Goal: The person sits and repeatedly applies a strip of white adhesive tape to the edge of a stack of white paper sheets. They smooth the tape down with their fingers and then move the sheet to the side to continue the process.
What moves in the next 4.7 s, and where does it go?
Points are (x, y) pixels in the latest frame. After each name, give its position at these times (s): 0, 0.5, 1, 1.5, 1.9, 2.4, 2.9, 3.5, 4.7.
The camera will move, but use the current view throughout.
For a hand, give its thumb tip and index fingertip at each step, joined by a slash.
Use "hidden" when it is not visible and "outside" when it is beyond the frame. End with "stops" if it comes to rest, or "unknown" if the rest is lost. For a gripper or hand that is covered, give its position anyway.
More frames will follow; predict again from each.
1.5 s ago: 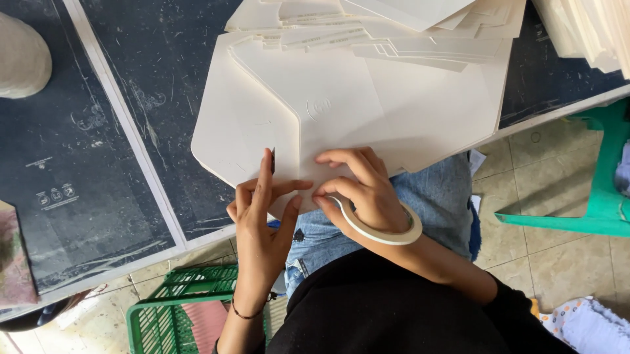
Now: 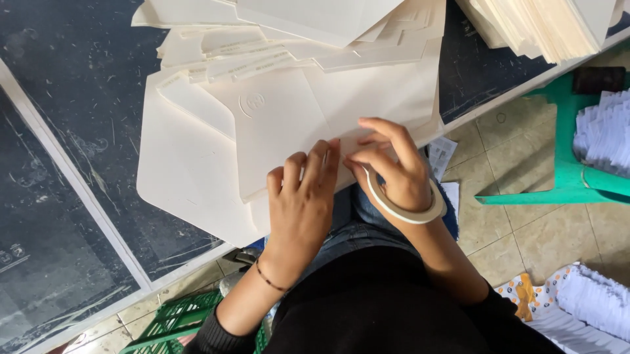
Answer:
white tape roll: (405, 197) (398, 196) (402, 211) (368, 219) (338, 230) (393, 202) (415, 184) (409, 178) (344, 230)
small dark blade: hidden hidden hidden hidden (246, 186) (248, 186) (311, 165) hidden (243, 187)
fanned bunch of white paper sheets: (335, 123) (333, 127) (318, 125) (337, 124) (337, 124) (337, 124) (337, 124) (327, 111) (337, 108)
left hand: (315, 175)/(335, 145) (288, 191)/(313, 156) (284, 174)/(305, 141) (258, 207)/(248, 176) (253, 214)/(239, 177) (261, 216)/(241, 177) (313, 186)/(309, 155) (319, 144)/(332, 118) (259, 215)/(239, 180)
right hand: (346, 155)/(352, 160) (350, 154)/(349, 154) (349, 174)/(356, 172) (308, 195)/(305, 196) (271, 221)/(274, 222) (324, 184)/(340, 178) (349, 163)/(371, 159) (352, 141)/(365, 142) (277, 210)/(287, 211)

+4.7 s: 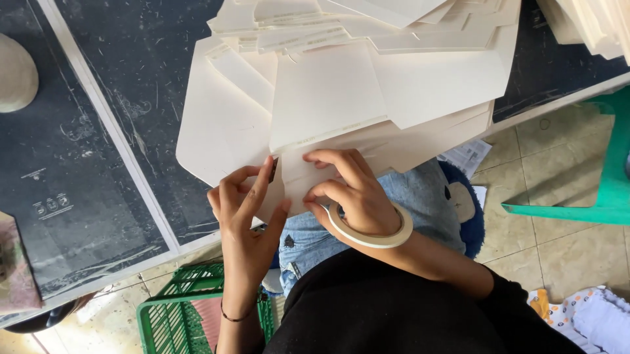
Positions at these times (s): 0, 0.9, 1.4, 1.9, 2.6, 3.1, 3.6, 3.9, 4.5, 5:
white tape roll: (370, 225) (463, 197) (463, 184) (496, 125) (421, 170) (426, 178) (484, 190) (429, 190) (418, 221) (453, 189)
small dark blade: (274, 169) (355, 131) (334, 110) hidden hidden hidden hidden (318, 119) (324, 118) (330, 117)
fanned bunch of white paper sheets: (379, 98) (382, 100) (379, 89) (379, 22) (362, 80) (360, 89) (362, 81) (362, 79) (365, 85) (369, 78)
left hand: (286, 199)/(271, 162) (338, 155)/(366, 118) (308, 133)/(345, 95) (335, 148)/(347, 110) (330, 168)/(323, 136) (322, 165)/(347, 130) (293, 160)/(321, 119) (308, 156)/(314, 111) (319, 136)/(342, 107) (315, 129)/(345, 107)
right hand: (304, 196)/(315, 199) (400, 149)/(415, 151) (405, 130)/(408, 130) (447, 46)/(475, 42) (379, 117)/(378, 114) (371, 130)/(373, 129) (428, 130)/(427, 122) (373, 144)/(373, 134) (356, 180)/(351, 169) (395, 135)/(400, 127)

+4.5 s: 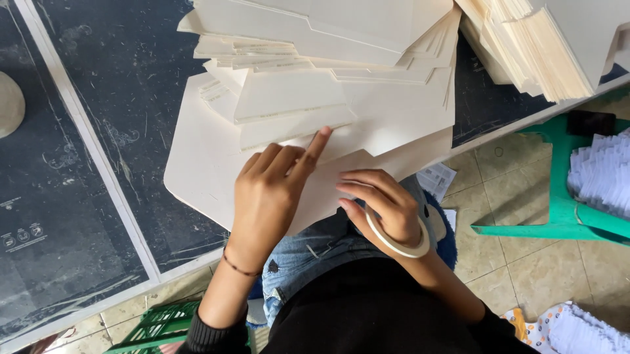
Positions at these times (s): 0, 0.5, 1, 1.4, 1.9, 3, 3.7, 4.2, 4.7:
white tape roll: (397, 230) (424, 200) (437, 162) (433, 189) (349, 215) (419, 179) (419, 217) (359, 243) (433, 200)
small dark blade: (310, 141) (316, 140) (294, 141) (278, 142) (264, 151) hidden (299, 170) (285, 199) (301, 197)
fanned bunch of white paper sheets: (345, 113) (348, 107) (349, 110) (351, 107) (351, 107) (351, 107) (358, 117) stops
left hand: (306, 157)/(326, 131) (303, 151)/(329, 130) (305, 156)/(321, 120) (276, 168)/(273, 132) (261, 192)/(256, 143) (280, 229)/(319, 174) (274, 199)/(297, 162) (289, 224)/(281, 191) (287, 222)/(299, 190)
right hand: (341, 196)/(335, 186) (372, 156)/(376, 147) (413, 111)/(404, 105) (377, 150)/(369, 141) (287, 194)/(284, 193) (367, 154)/(378, 156) (363, 187)/(367, 181) (295, 224)/(304, 223) (379, 177)/(389, 180)

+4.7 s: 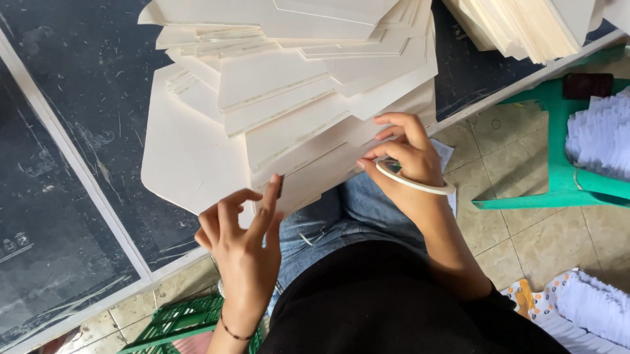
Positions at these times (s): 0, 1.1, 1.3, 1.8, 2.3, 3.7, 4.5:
white tape roll: (414, 178) (422, 141) (428, 110) (433, 94) (376, 134) (324, 199) (395, 157)
small dark blade: (281, 186) hidden hidden hidden hidden (248, 148) (246, 141)
fanned bunch of white paper sheets: (330, 103) (322, 77) (312, 36) outside (294, 64) (311, 96) (311, 96)
left hand: (270, 212)/(275, 179) (300, 126)/(333, 104) (306, 150)/(340, 120) (312, 111)/(305, 35) (328, 176)/(341, 157) (234, 180)/(244, 142) (253, 185)/(241, 136)
right hand: (359, 160)/(368, 162) (357, 90)/(364, 87) (368, 49)/(389, 47) (379, 28)/(411, 25) (318, 79)/(328, 81) (265, 190)/(264, 193) (339, 138)/(349, 137)

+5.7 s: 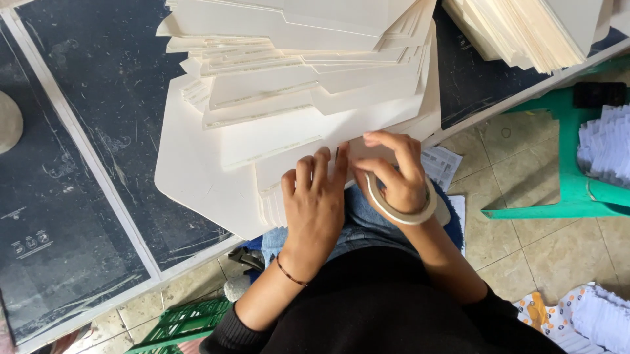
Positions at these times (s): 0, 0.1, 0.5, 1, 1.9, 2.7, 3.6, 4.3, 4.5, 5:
white tape roll: (402, 199) (409, 207) (364, 220) (352, 226) (440, 189) (427, 127) (444, 68) (395, 165) (411, 173) (424, 188)
small dark blade: (337, 154) (337, 156) (263, 177) (272, 186) hidden (340, 163) hidden hidden hidden hidden
fanned bunch of white paper sheets: (320, 108) (320, 109) (322, 113) (322, 113) (322, 113) (316, 72) outside (318, 107) stops
left hand: (323, 178)/(346, 148) (320, 182)/(347, 147) (266, 205)/(258, 168) (284, 215)/(265, 177) (348, 184)/(343, 150) (339, 163)/(358, 154) (320, 112)/(318, 26) (336, 186)/(311, 141) (350, 187)/(321, 145) (351, 179)/(333, 136)
right hand: (354, 158)/(357, 166) (357, 176)/(360, 176) (305, 213)/(308, 211) (294, 214)/(296, 212) (378, 154)/(392, 158) (364, 72)/(376, 74) outside (366, 119)/(348, 132) (340, 157)/(351, 142) (380, 152)/(381, 140)

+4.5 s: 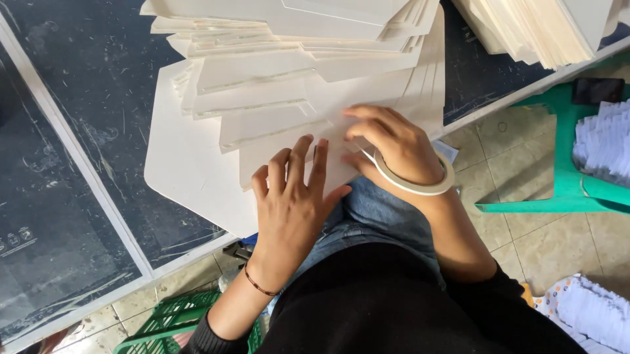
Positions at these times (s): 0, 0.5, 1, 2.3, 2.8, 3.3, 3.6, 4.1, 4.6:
white tape roll: (413, 172) (427, 190) (409, 204) (348, 219) (415, 180) (400, 206) (403, 210) (423, 211) (442, 216)
small dark blade: hidden hidden hidden (251, 156) (256, 154) (292, 154) (298, 153) (233, 159) hidden
left hand: (350, 185)/(321, 142) (351, 177)/(333, 132) (304, 163)/(303, 117) (274, 197)/(243, 149) (273, 198)/(249, 147) (316, 187)/(285, 146) (322, 186)/(292, 145) (283, 188)/(226, 148) (203, 202)/(143, 175)
right hand: (340, 155)/(352, 140) (382, 151)/(384, 138) (354, 165)/(355, 162) (284, 190)/(292, 192) (348, 165)/(348, 152) (326, 210)/(326, 167) (331, 197)/(351, 134) (354, 190)/(358, 186) (379, 187)/(379, 185)

